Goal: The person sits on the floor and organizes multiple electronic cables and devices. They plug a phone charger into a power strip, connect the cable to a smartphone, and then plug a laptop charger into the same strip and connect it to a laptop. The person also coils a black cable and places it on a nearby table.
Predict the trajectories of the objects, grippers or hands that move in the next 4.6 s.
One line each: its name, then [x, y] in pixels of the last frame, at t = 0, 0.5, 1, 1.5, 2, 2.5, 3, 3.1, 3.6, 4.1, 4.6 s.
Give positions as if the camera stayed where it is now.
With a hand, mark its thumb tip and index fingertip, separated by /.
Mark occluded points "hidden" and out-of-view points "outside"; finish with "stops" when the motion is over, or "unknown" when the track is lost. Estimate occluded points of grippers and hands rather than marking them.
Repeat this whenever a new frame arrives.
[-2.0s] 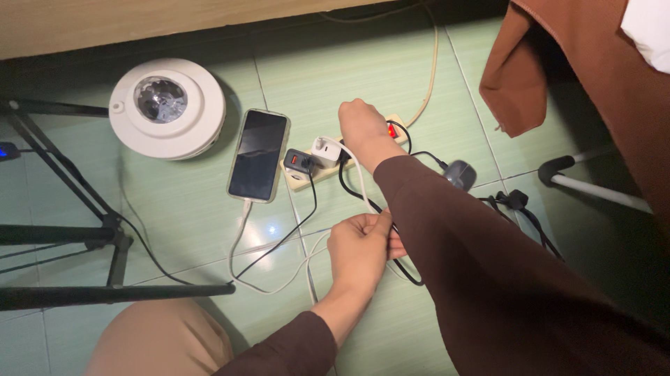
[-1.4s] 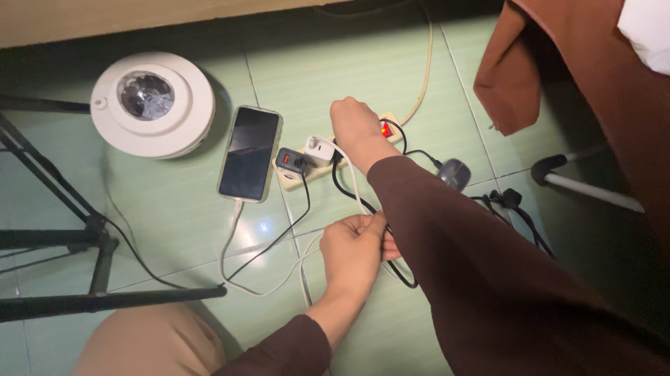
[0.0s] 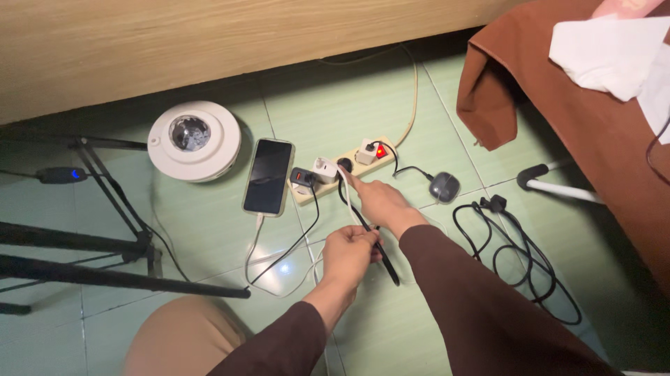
black laptop charger with cable: [385, 259] [431, 262] [444, 270] [448, 273] [499, 250] [652, 254] hidden hidden hidden hidden outside
left hand: [375, 230]/[376, 236] [369, 265]/[351, 256] [402, 280]/[381, 254] [413, 258]/[404, 247] [492, 203]/[493, 210] [650, 216]/[632, 220] unknown
right hand: [375, 201]/[341, 165] [408, 220]/[405, 208] [492, 242]/[528, 228] [501, 222]/[513, 230] [527, 237]/[524, 237] [655, 253]/[636, 252] unknown

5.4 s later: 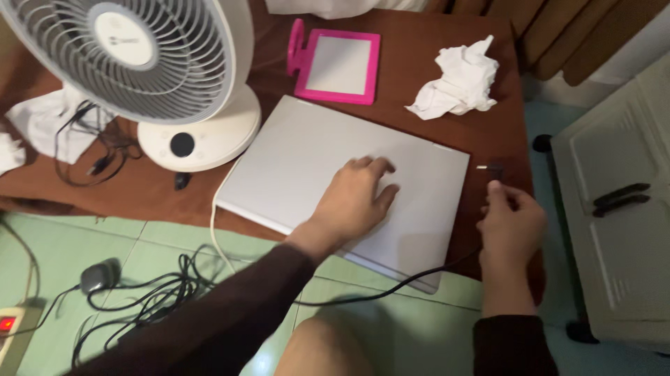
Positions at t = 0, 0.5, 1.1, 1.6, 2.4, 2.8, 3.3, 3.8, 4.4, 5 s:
black laptop charger with cable: [461, 259] [463, 244] [490, 219] [477, 158] [508, 158] [513, 159] [506, 179] [485, 215] [468, 230] [462, 224]
silver HP laptop: [343, 190] [343, 190] [371, 176] [377, 158] [380, 167] [376, 174] [367, 182] [347, 181] [335, 188] [332, 186]
left hand: [393, 190]/[389, 173] [453, 165]/[439, 144] [500, 108]/[465, 126] [509, 8]/[472, 67] [524, 13]/[468, 76] [527, 21]/[464, 83] [533, 52]/[480, 90] [519, 115]/[469, 135] [489, 150]/[445, 168] [481, 143]/[441, 163]
right hand: [497, 184]/[494, 189] [493, 193]/[486, 200] [531, 177]/[516, 179] [526, 83]/[507, 86] [564, 81]/[553, 62] [568, 88]/[554, 71] [549, 119]/[558, 99] [518, 173]/[530, 155] [493, 195]/[498, 182] [479, 190]/[486, 176]

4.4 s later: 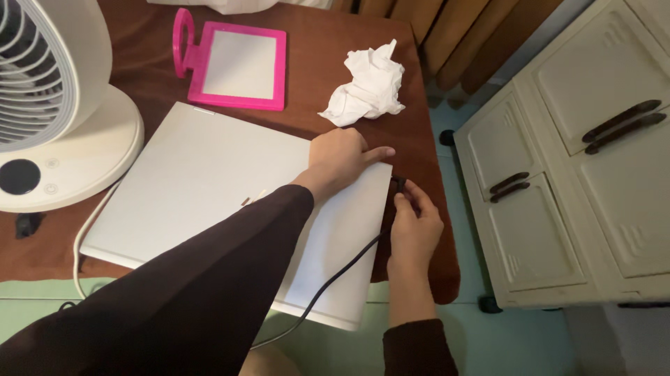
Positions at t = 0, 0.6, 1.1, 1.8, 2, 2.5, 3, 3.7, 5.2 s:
black laptop charger with cable: [383, 232] [379, 227] [375, 225] [363, 230] [373, 227] outside stops
silver HP laptop: [246, 207] [245, 205] [244, 205] [267, 186] [265, 157] stops
left hand: [393, 154]/[357, 174] [386, 147]/[353, 168] [375, 170]/[360, 158] [283, 244]/[270, 207] [252, 277]/[236, 236] outside/[95, 368] outside outside outside
right hand: [401, 196]/[405, 182] [389, 192]/[394, 177] [381, 193]/[400, 179] [357, 218]/[388, 194] [366, 244]/[395, 220] [325, 311]/[345, 285] outside/[168, 334] outside outside

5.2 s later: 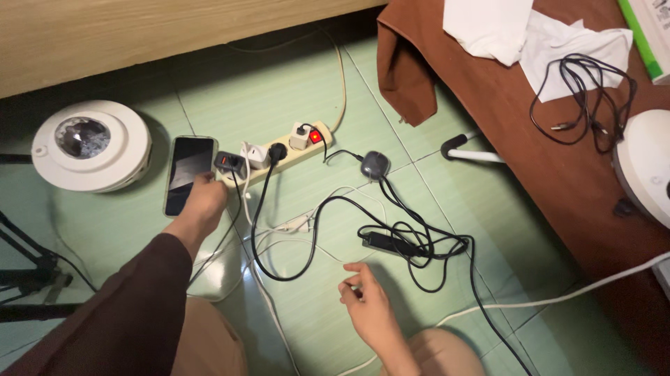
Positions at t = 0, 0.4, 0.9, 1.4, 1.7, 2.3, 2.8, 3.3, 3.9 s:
left hand: [224, 185]/[215, 172] [221, 173]/[205, 155] [301, 232]/[293, 195] outside/[327, 375] outside outside unknown
right hand: [342, 287]/[345, 269] [361, 276]/[365, 258] [397, 273]/[403, 251] [467, 333]/[474, 289] outside/[494, 321] outside/[525, 318] [529, 327]/[509, 274] unknown

